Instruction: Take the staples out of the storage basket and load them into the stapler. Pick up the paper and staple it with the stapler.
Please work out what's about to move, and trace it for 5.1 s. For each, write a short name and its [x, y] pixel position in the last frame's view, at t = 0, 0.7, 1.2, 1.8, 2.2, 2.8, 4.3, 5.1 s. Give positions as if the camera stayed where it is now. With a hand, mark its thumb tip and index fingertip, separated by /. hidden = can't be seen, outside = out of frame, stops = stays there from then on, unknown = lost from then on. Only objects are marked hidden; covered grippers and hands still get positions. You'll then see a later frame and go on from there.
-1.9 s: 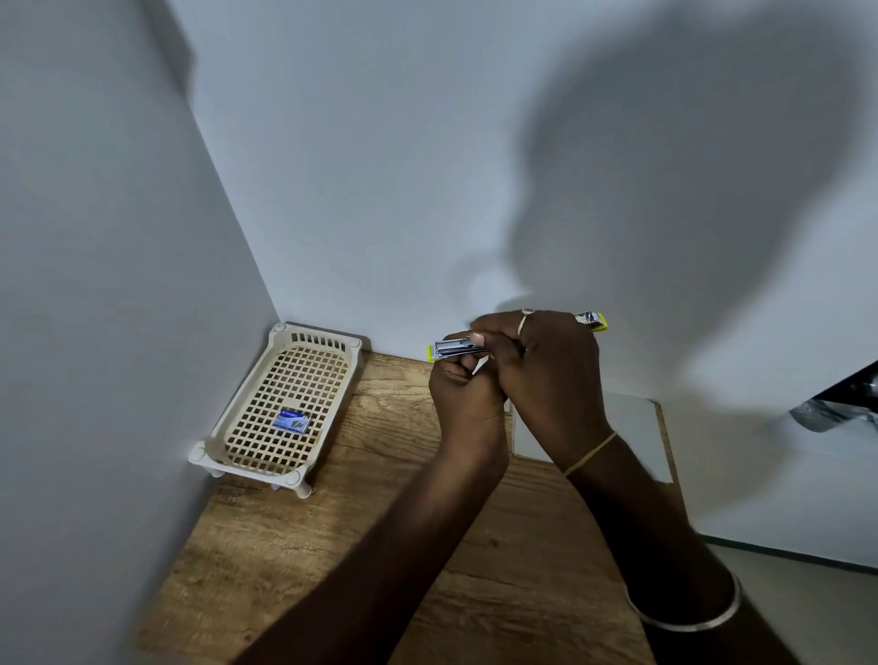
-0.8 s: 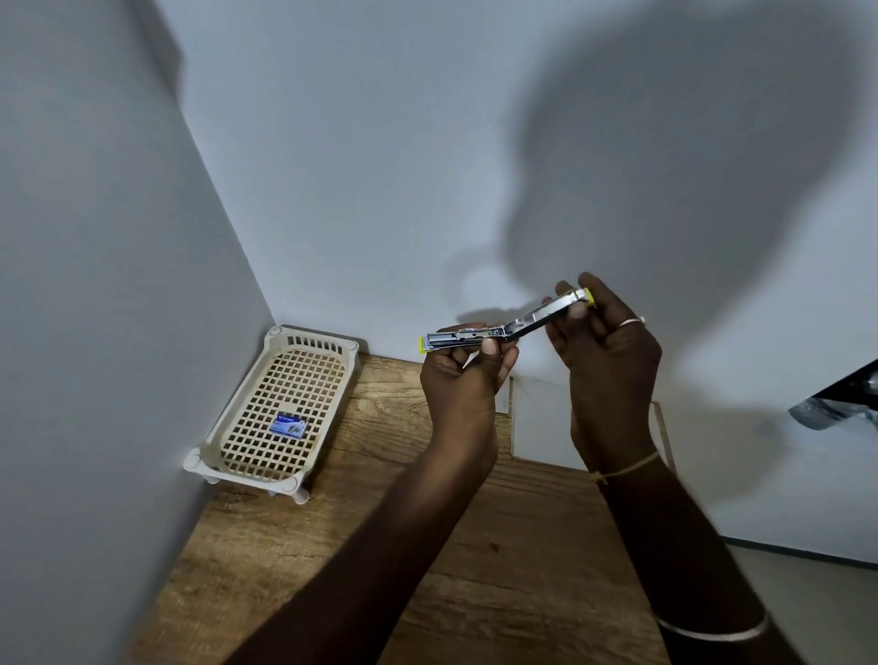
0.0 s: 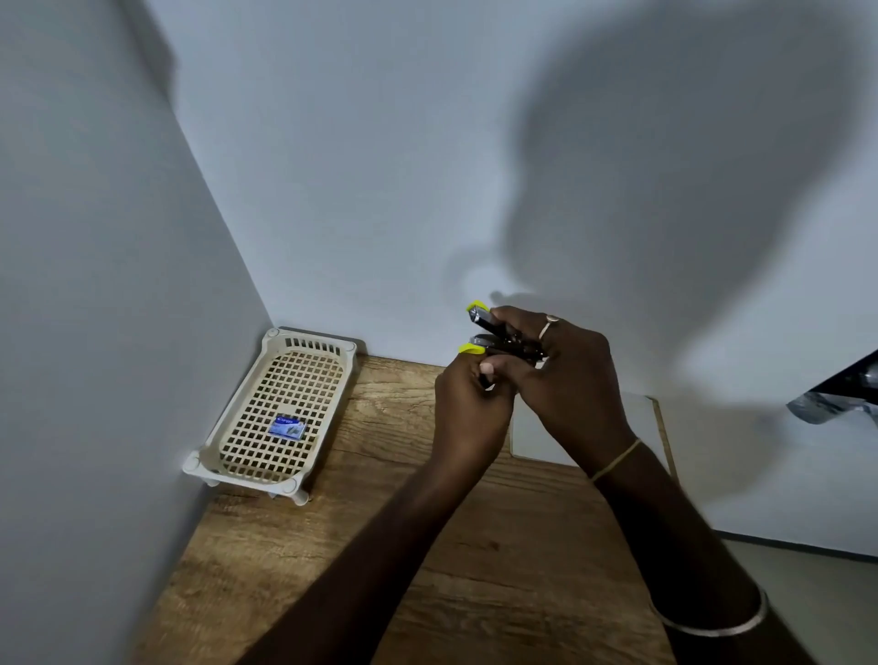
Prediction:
yellow and silver stapler: [499, 339] [515, 332] [498, 428] [486, 497] [482, 500] [497, 506] [497, 506] hidden
small folded white paper: [490, 385] [490, 385] [490, 385] [490, 385] [490, 385] [490, 385] [487, 435] [473, 499]
left hand: [503, 377]/[520, 377] [495, 324]/[498, 307] [488, 438]/[484, 406] [470, 512]/[476, 488] [480, 526]/[470, 467] [458, 434]/[463, 399] [458, 464]/[455, 459] [449, 510]/[441, 499]
right hand: [490, 366]/[488, 311] [503, 356]/[517, 327] [482, 440]/[492, 426] [489, 515]/[486, 493] [487, 492]/[493, 465] [496, 409]/[490, 382] [485, 474]/[487, 467] [492, 529]/[491, 499]

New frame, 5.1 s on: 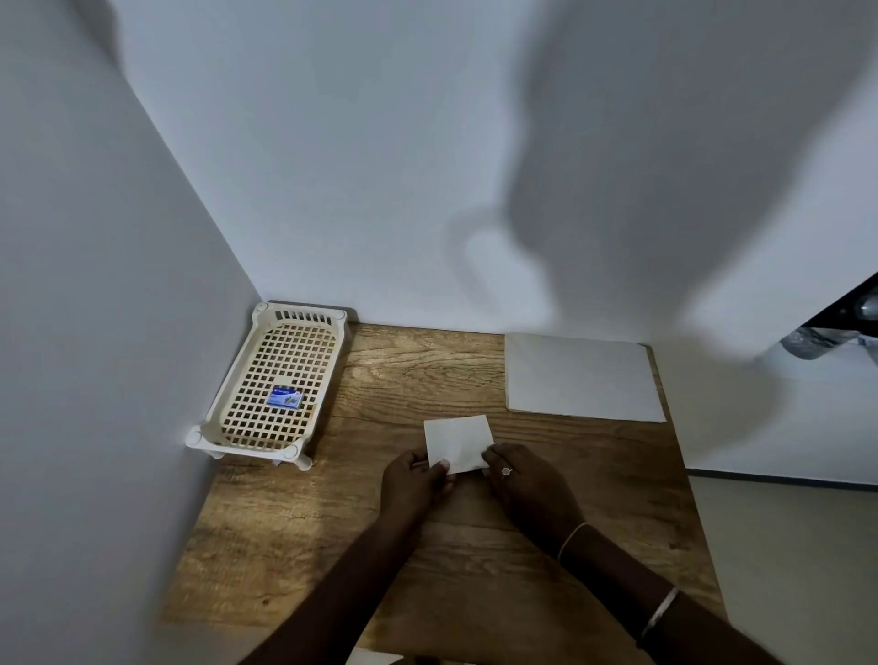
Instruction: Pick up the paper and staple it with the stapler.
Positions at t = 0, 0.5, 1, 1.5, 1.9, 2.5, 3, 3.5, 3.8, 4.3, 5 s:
yellow and silver stapler: hidden hidden hidden [486, 453] [486, 454] [502, 410] [513, 356] [495, 364] [492, 386] [491, 415] [496, 436]
small folded white paper: [458, 443] [460, 445] [465, 434] [453, 404] [446, 395] [453, 344] [474, 255] [482, 297] [483, 328] [484, 362] [486, 375]
left hand: [447, 464]/[440, 454] [445, 465]/[437, 453] [451, 455]/[442, 440] [440, 431]/[430, 415] [433, 423]/[424, 407] [440, 375]/[433, 364] [457, 293]/[450, 283] [463, 328]/[459, 322] [465, 361]/[463, 356] [470, 392]/[469, 388] [491, 392]/[494, 413]
right hand: [490, 478]/[487, 451] [485, 466]/[497, 444] [484, 460]/[499, 439] [491, 456]/[502, 425] [484, 470]/[487, 446] [487, 412]/[499, 401] [522, 331]/[501, 343] [500, 343]/[498, 340] [491, 365]/[472, 371] [488, 391]/[473, 401] [489, 404]/[478, 405]

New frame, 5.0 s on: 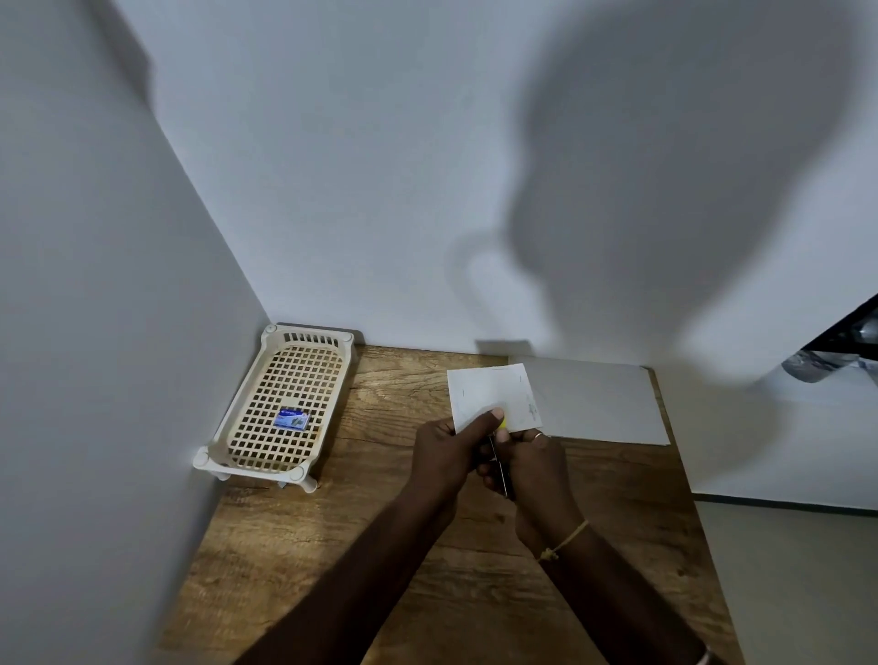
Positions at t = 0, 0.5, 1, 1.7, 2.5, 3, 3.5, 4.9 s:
yellow and silver stapler: [502, 458] [501, 465] [490, 442] [489, 438] [494, 449] [513, 485] [504, 517] [514, 521]
small folded white paper: [492, 398] [489, 406] [485, 400] [479, 402] [468, 401] [463, 408] stops
left hand: [497, 415]/[501, 435] [496, 426]/[497, 432] [483, 421]/[490, 423] [476, 423]/[473, 417] [467, 420]/[464, 417] [462, 427]/[456, 423] stops
right hand: [495, 427]/[484, 427] [495, 440]/[487, 440] [488, 423]/[485, 434] [477, 439]/[479, 435] [482, 447]/[492, 438] [496, 495]/[502, 481] [511, 523]/[504, 497] [501, 448]/[516, 423]

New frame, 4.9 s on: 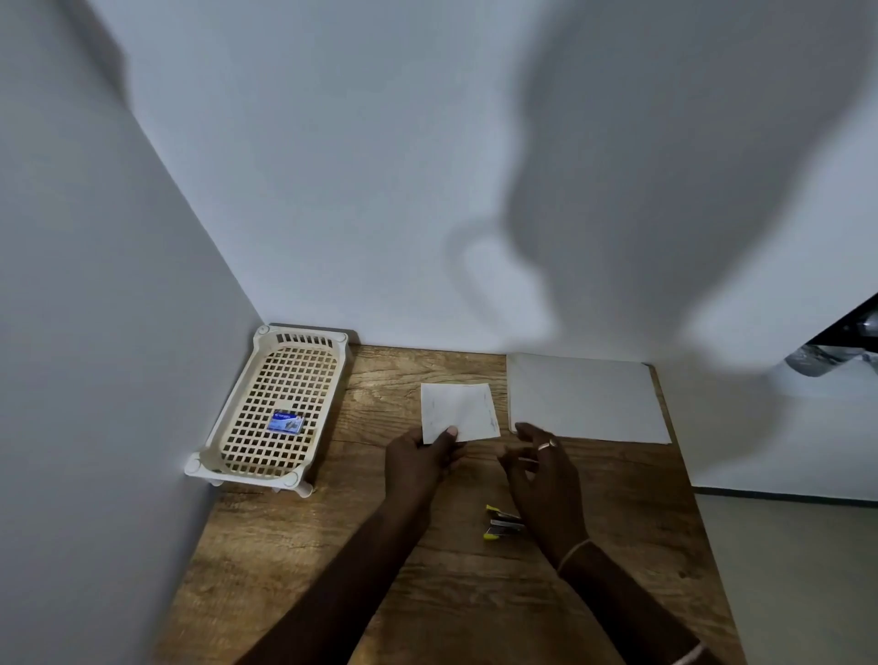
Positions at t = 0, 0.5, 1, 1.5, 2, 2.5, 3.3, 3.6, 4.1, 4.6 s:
yellow and silver stapler: [505, 522] [505, 522] [505, 522] [505, 522] [505, 522] [505, 522] [509, 527] [503, 520] [405, 412] [302, 369]
small folded white paper: [458, 411] [467, 397] [472, 381] [471, 376] stops
left hand: [455, 429]/[450, 427] [448, 411]/[446, 408] [453, 393]/[446, 391] [450, 388]/[440, 382] [470, 413]/[465, 387] [473, 411]/[465, 380] [491, 549]/[491, 490] [482, 536]/[492, 485] [380, 430]/[390, 387] [278, 384]/[287, 353]
right hand: [499, 452]/[514, 425] [492, 410]/[492, 402] [502, 393]/[498, 388] [505, 386]/[497, 380] [486, 411]/[480, 378] [488, 410]/[482, 374] [519, 544]/[512, 505] [522, 535]/[508, 500] [413, 419]/[409, 394] [309, 374]/[309, 357]

